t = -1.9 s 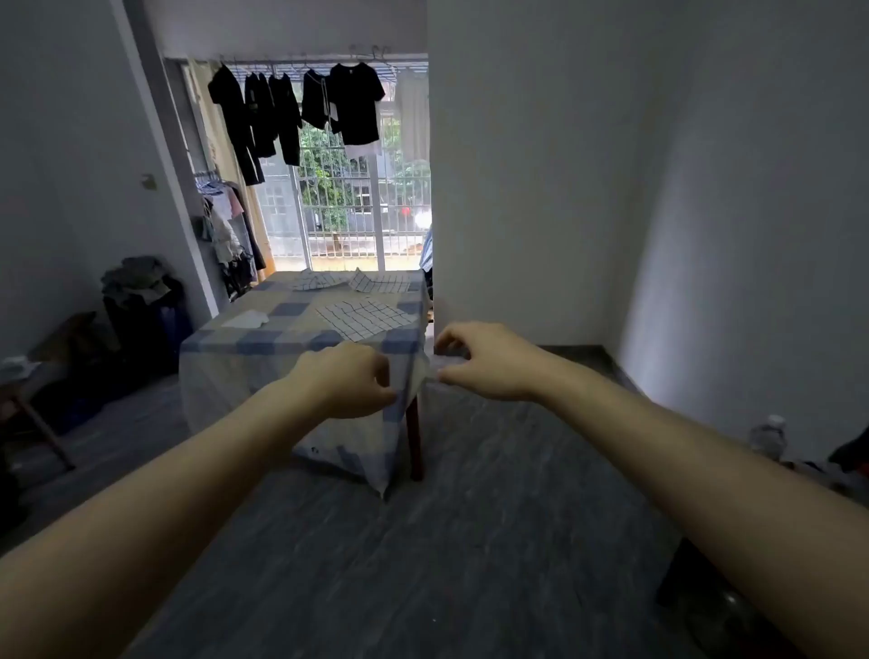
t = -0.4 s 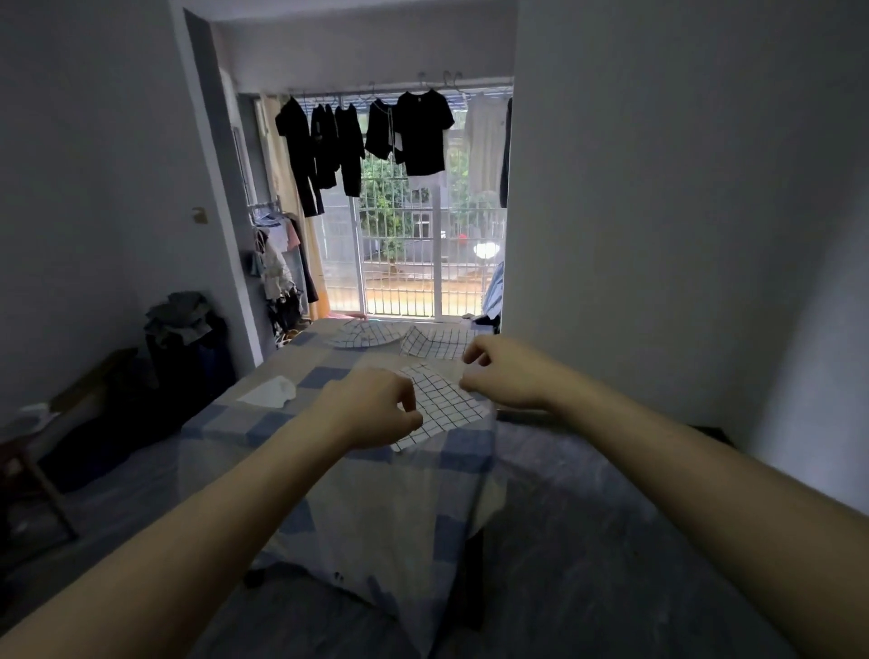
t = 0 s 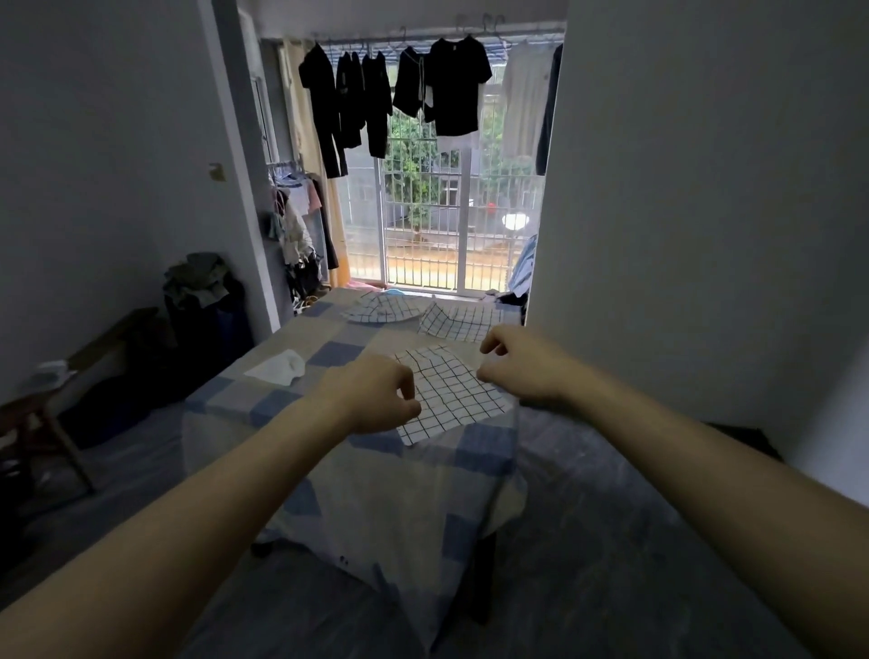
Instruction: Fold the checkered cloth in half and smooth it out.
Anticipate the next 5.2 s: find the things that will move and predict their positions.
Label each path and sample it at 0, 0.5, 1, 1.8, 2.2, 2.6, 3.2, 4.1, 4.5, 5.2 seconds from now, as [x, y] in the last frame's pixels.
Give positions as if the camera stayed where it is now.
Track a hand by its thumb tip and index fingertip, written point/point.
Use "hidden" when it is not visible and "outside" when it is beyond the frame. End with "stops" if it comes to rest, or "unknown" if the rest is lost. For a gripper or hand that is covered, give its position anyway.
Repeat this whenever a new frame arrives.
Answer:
white checkered cloth with black grid: [448, 393] [448, 393] [448, 393] [434, 396] [430, 394] [426, 394] [423, 397] [428, 387] stops
left hand: [424, 401]/[415, 395] [350, 326]/[345, 324] [386, 357]/[385, 352] [427, 402]/[418, 393] [428, 406]/[418, 386] [416, 400]/[421, 371] [425, 356]/[426, 355] [426, 341]/[422, 341] [431, 354]/[438, 345] [423, 382]/[423, 369]
right hand: [474, 368]/[477, 347] [412, 322]/[418, 314] [436, 350]/[441, 344] [442, 382]/[439, 368] [433, 381]/[439, 366] [425, 381]/[442, 369] [420, 391]/[443, 387] [451, 359]/[466, 351] [447, 350]/[454, 339] [438, 381]/[445, 368]

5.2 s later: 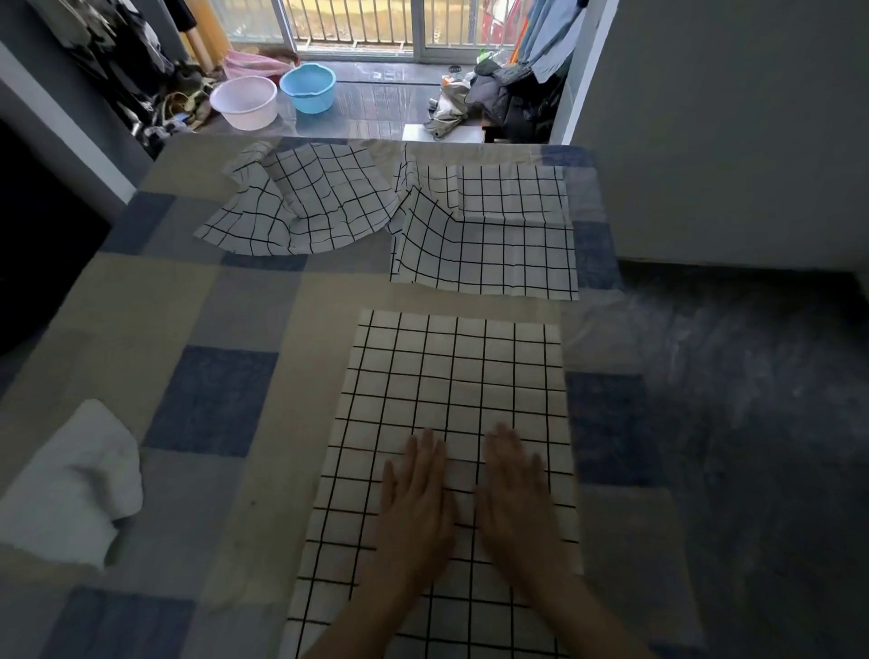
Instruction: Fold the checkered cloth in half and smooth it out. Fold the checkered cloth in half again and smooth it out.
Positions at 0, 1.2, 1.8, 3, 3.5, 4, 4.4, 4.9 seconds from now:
white checkered cloth with black grid: [455, 469] [453, 498] [453, 483] [478, 274] [466, 367] [455, 447] [447, 503] [450, 482]
left hand: [446, 491]/[437, 441] [345, 489]/[323, 457] [351, 434]/[345, 438] [310, 125]/[337, 138] unknown
right hand: [483, 488]/[491, 437] [544, 528]/[567, 478] [555, 438]/[565, 441] [670, 160]/[661, 164] unknown

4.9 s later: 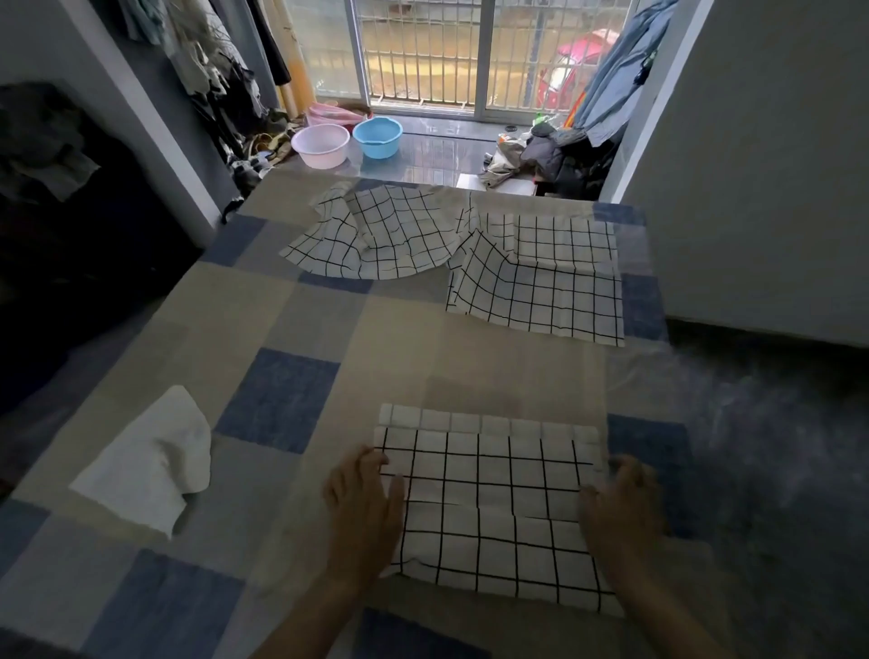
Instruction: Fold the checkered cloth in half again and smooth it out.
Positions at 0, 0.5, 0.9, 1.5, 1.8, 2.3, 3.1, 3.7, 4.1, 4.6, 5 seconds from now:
left hand: [393, 477]/[388, 471] [466, 493]/[465, 443] [461, 470]/[459, 427] [454, 466]/[454, 423] [455, 463]/[455, 422] [468, 484]/[472, 443] [441, 573]/[457, 518] [458, 517]/[463, 467] [412, 482]/[397, 440] [433, 554]/[438, 504] [428, 556]/[432, 504]
right hand: [589, 491]/[610, 471] [509, 495]/[528, 451] [505, 482]/[528, 440] [502, 478]/[526, 435] [505, 478]/[527, 435] [502, 477]/[526, 434] [468, 529]/[482, 483] [537, 487]/[551, 443] [547, 487]/[562, 446] [546, 489]/[560, 446] [452, 551]/[458, 501]

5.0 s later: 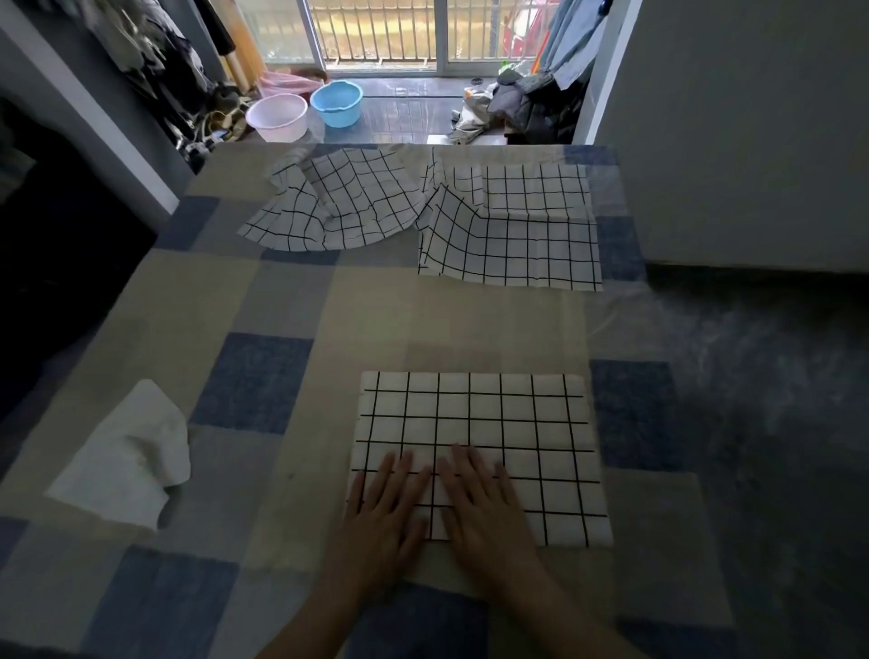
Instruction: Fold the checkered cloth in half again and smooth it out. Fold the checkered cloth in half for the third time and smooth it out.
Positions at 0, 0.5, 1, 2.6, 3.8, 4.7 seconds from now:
white checkered cloth with black grid: [475, 454] [475, 457] [474, 457] [459, 473] stops
left hand: [421, 518]/[420, 468] [405, 489]/[402, 449] [380, 441]/[371, 438] [340, 455]/[319, 468] [439, 504]/[453, 456] [413, 492]/[409, 431]
right hand: [444, 510]/[447, 462] [582, 487]/[596, 447] [567, 434]/[588, 440] [611, 539]/[616, 546] [450, 465]/[460, 443] [431, 462]/[444, 425]

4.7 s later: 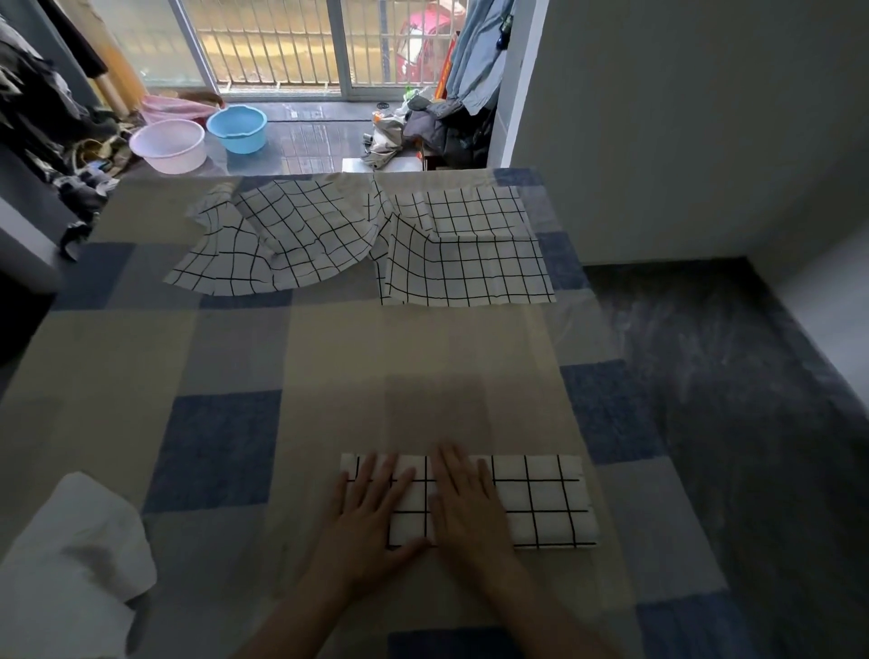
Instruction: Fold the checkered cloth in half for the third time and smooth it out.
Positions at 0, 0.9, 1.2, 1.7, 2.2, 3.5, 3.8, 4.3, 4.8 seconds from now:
white checkered cloth with black grid: [466, 500] [466, 500] [467, 500] [465, 496] [474, 500] [517, 450] [546, 466] [548, 416] [546, 503]
left hand: [424, 534]/[404, 470] [409, 494]/[407, 454] [313, 506]/[288, 487] [363, 525]/[343, 531] [367, 522]/[339, 513] [449, 413]/[445, 405] [493, 440]/[456, 397] [517, 465]/[484, 428] [507, 532]/[502, 521]
right hand: [434, 497]/[439, 456] [518, 490]/[517, 449] [518, 490]/[516, 452] [518, 491]/[516, 456] [515, 484]/[515, 440] [519, 440]/[506, 423] [551, 421]/[541, 416] [573, 452]/[562, 437] [566, 506]/[559, 513]

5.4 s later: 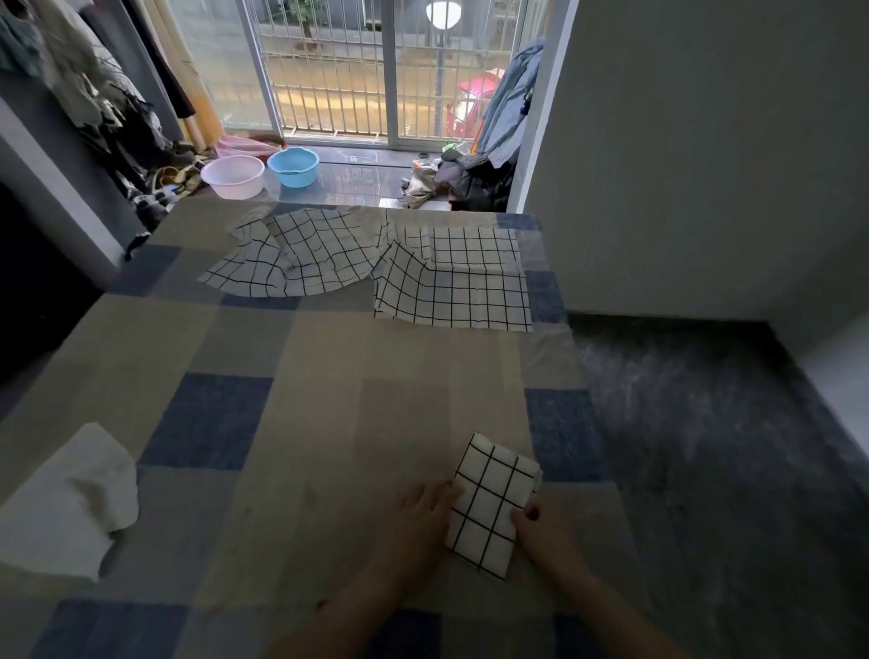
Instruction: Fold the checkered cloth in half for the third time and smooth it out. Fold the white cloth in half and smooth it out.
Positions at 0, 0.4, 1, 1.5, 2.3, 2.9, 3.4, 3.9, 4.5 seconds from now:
white checkered cloth with black grid: [492, 503] [491, 503] [484, 498] [478, 507] [488, 511] [499, 536] [539, 522] [533, 519] [531, 504]
left hand: [443, 517]/[460, 477] [446, 531]/[476, 500] [449, 537]/[470, 470] [450, 547]/[472, 463] [473, 502]/[460, 470] [474, 531]/[472, 518] [508, 538]/[509, 511] [470, 576]/[498, 562] [482, 590]/[511, 543]
right hand: [514, 514]/[517, 527] [517, 502]/[514, 504] [480, 507]/[500, 474] [482, 468]/[493, 429] [505, 483]/[519, 462] [517, 505]/[540, 499] [560, 515]/[565, 517] [561, 504]/[567, 513] [562, 488]/[568, 482]

